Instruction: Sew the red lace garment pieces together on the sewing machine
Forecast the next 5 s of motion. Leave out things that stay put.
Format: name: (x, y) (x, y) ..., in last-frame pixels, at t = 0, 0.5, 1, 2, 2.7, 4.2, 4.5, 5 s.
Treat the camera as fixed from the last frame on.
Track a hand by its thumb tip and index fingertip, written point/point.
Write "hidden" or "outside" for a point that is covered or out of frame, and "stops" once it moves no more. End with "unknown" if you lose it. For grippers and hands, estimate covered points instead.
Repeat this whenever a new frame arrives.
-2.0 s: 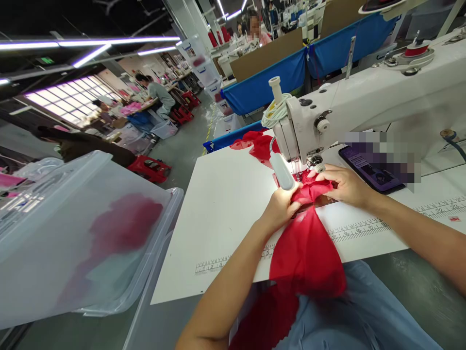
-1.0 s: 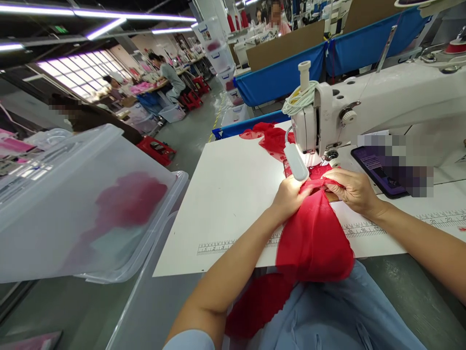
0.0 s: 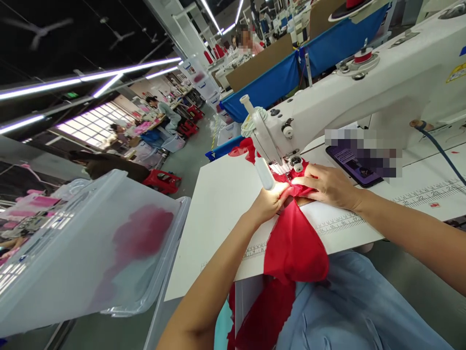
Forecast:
red lace garment piece: (296, 236) (302, 233) stops
left hand: (293, 188)/(286, 200) (289, 187)/(288, 195) (297, 191)/(289, 195) (284, 188)/(290, 192) (290, 191)/(290, 194) (295, 203)/(296, 198) (301, 207)/(296, 195) (304, 215)/(295, 196)
right hand: (300, 191)/(295, 184) (300, 185)/(306, 191) (298, 187)/(313, 194) (302, 184)/(305, 190) (298, 184)/(309, 191) (315, 186)/(311, 197) (311, 185)/(307, 194) (313, 187)/(303, 191)

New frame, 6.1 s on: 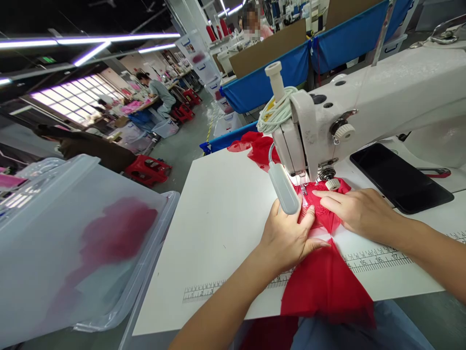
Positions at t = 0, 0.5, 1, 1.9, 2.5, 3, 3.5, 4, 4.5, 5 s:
red lace garment piece: (326, 266) (326, 269) (327, 270) (324, 267) (321, 269) (320, 267) (324, 257) (319, 258) (318, 263) (316, 263)
left hand: (332, 244)/(309, 211) (335, 243)/(311, 206) (337, 248)/(312, 207) (318, 224)/(308, 213) (305, 210)/(310, 216) (301, 213)/(311, 217) (310, 209)/(312, 210) (307, 206)/(309, 217) (317, 210)/(314, 215) (313, 218)/(314, 225)
right hand: (341, 206)/(327, 209) (337, 203)/(324, 208) (336, 202)/(333, 211) (340, 202)/(321, 197) (321, 216)/(318, 213) (323, 217)/(317, 212) (319, 208)/(322, 214) (321, 204)/(323, 212) (319, 216)/(318, 209) (340, 204)/(336, 216)

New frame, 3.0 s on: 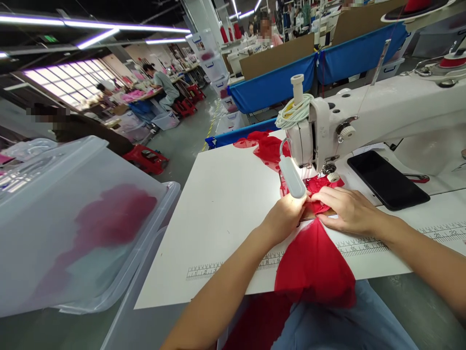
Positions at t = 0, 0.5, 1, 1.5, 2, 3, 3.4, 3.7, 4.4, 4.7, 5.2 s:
left hand: (301, 204)/(310, 208) (310, 201)/(312, 203) (308, 198)/(309, 208) (316, 202)/(313, 207) (311, 210)/(312, 217) (336, 238)/(316, 207) (334, 234)/(312, 202) (331, 232)/(310, 200) (336, 233)/(313, 200) (335, 234)/(313, 199) (334, 228)/(310, 199)
right hand: (320, 210)/(315, 205) (318, 200)/(320, 207) (320, 197)/(320, 205) (317, 207)/(317, 203) (336, 199)/(331, 209) (332, 198)/(331, 209) (331, 194)/(323, 201) (332, 192)/(322, 197) (329, 203)/(315, 205) (330, 203)/(315, 204) (330, 200)/(314, 200)

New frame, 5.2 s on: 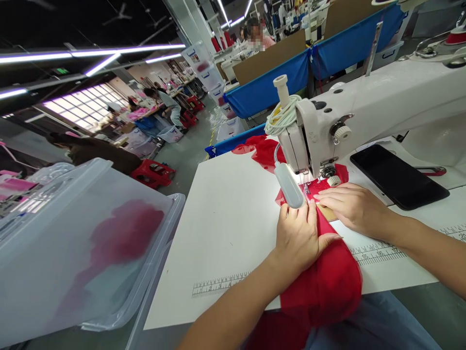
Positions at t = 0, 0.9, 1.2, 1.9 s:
left hand: (342, 234)/(313, 203) (344, 237)/(314, 204) (336, 233)/(312, 201) (328, 228)/(313, 200)

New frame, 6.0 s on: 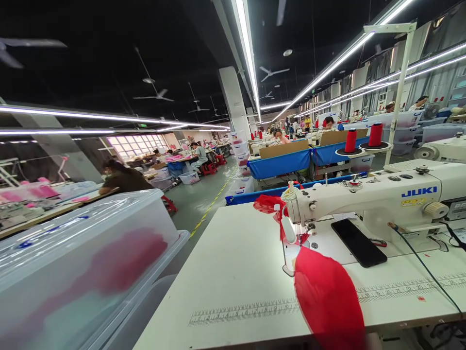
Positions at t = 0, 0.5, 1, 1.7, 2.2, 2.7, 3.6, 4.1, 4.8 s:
red lace garment piece: (328, 294) (328, 294) (330, 292) (324, 299) (310, 302) (312, 287) (341, 287) (330, 289) (330, 284)

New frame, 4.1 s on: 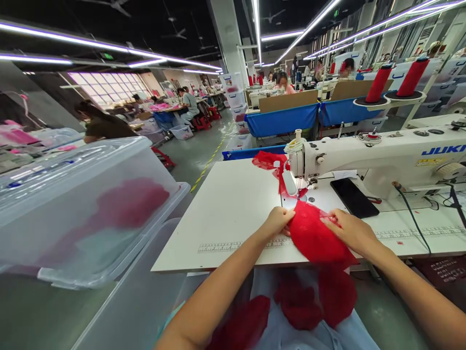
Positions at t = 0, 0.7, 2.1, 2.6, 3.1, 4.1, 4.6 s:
red lace garment piece: (317, 234) (318, 231) (315, 237) (314, 238) (313, 239) (306, 227) (307, 244)
right hand: (323, 219)/(330, 225) (296, 197)/(302, 208) (320, 212)/(320, 215) (323, 214)/(322, 219) (322, 214)/(321, 218) (308, 226)/(307, 229) (317, 219)/(313, 219)

